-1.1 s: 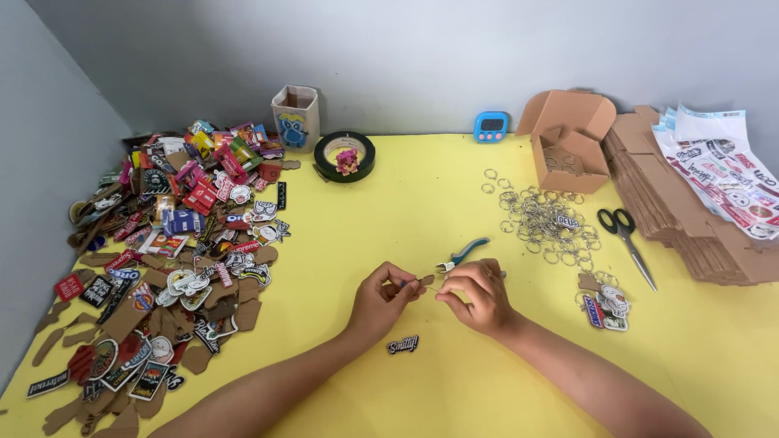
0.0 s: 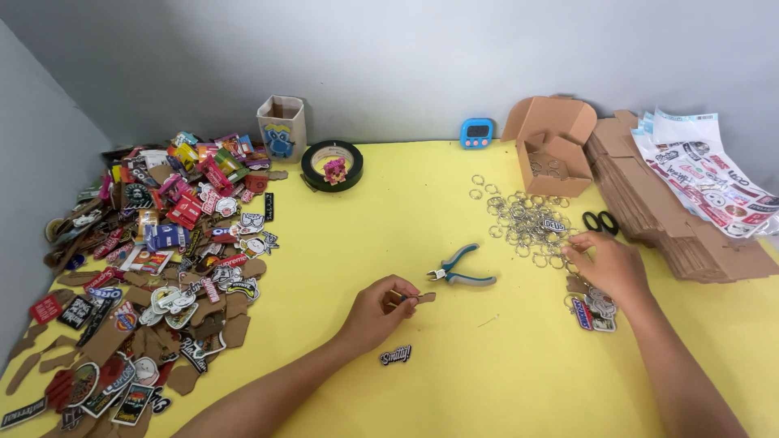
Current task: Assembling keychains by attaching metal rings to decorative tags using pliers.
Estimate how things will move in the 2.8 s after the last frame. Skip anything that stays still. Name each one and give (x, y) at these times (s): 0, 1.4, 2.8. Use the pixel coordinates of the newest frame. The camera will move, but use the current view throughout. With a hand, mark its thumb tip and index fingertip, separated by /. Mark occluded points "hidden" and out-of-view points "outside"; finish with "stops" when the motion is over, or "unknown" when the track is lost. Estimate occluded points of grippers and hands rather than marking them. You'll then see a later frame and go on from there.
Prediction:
metal key ring: hidden (564, 237) (503, 282)
right hand: (566, 250)/(571, 245) (571, 245)/(569, 234) (513, 278)/(504, 272)

